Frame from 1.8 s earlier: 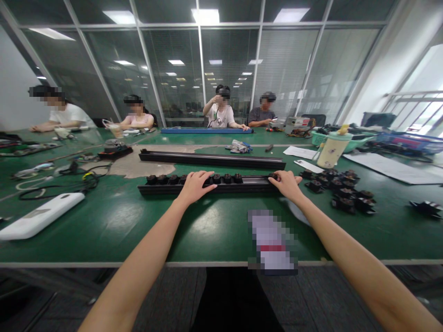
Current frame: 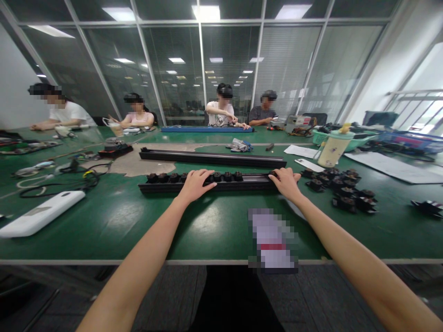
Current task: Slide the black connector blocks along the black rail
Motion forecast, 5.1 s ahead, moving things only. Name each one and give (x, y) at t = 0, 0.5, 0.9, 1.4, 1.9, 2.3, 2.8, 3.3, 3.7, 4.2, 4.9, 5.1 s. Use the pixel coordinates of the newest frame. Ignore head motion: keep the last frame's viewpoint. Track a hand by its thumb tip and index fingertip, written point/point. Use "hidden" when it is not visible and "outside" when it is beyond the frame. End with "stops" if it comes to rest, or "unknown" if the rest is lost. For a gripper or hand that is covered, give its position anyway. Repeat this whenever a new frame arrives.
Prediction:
black connector block: (276, 174) (278, 174) (278, 174) (279, 175) (280, 174) (281, 174) (281, 175) (282, 174) stops
right hand: (271, 175)/(272, 178) (275, 174)/(275, 177) (274, 175)/(275, 177) (275, 175)/(276, 176) (277, 175)/(277, 177) (276, 175)/(277, 177) (277, 174)/(278, 177) (278, 175)/(278, 177) stops

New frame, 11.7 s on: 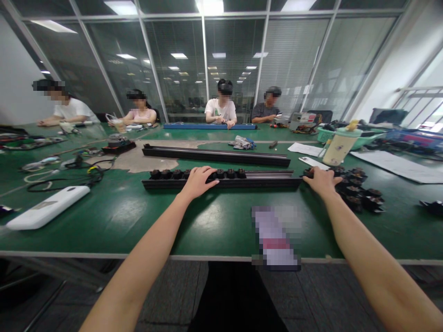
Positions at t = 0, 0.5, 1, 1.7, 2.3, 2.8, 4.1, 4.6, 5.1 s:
right hand: (305, 175)/(310, 174) (310, 168)/(310, 167) (259, 175)/(259, 175) (241, 176)/(241, 172) stops

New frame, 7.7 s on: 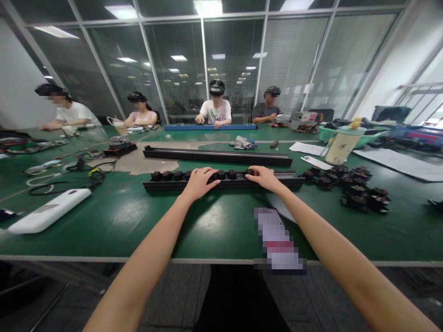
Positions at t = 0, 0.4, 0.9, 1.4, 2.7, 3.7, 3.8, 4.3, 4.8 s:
right hand: (246, 175)/(247, 174) (248, 175)/(250, 174) (248, 176)/(251, 172) (250, 175)/(251, 172) (253, 175)/(254, 173) stops

